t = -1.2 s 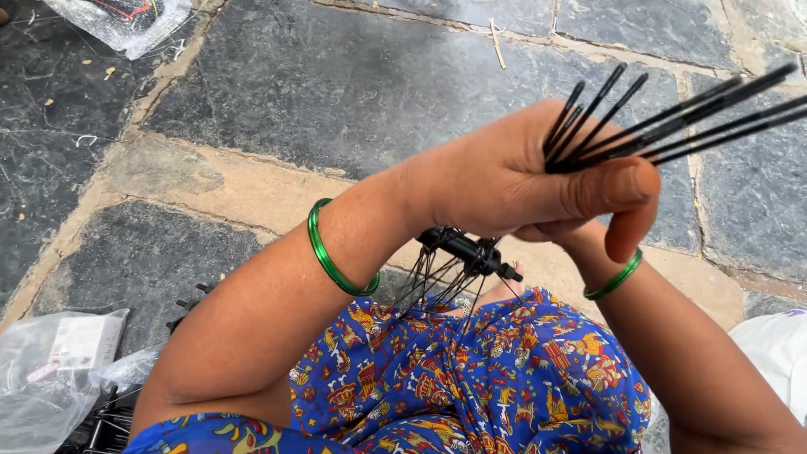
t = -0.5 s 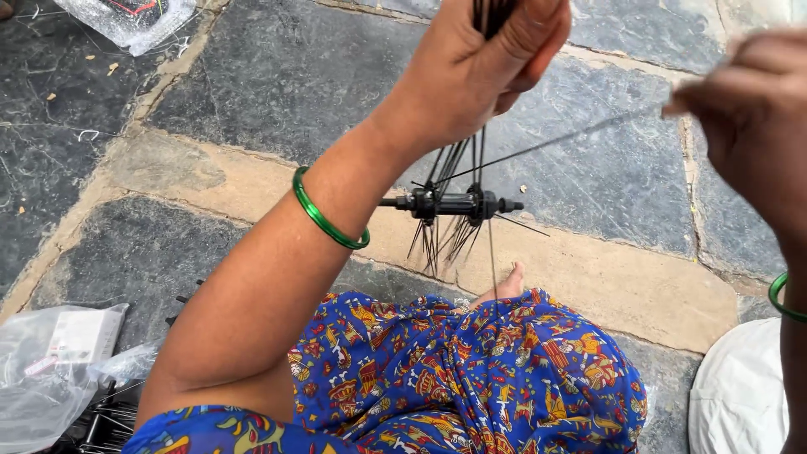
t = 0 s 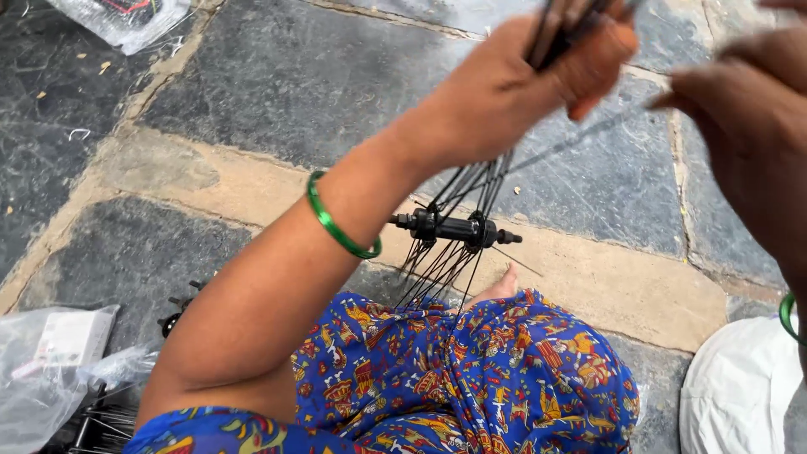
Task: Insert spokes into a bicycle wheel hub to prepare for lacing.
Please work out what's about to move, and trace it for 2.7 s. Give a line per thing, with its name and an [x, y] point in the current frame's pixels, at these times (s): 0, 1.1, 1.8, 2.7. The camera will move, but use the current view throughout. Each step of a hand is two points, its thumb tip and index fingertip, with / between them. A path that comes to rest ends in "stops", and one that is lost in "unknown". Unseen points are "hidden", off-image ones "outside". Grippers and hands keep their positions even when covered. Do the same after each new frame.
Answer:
black bicycle hub with spokes: [454, 228] [476, 230] [400, 199] [364, 191]
left hand: [595, 57]/[586, 101] outside/[467, 54] outside/[327, 20] outside/[324, 13]

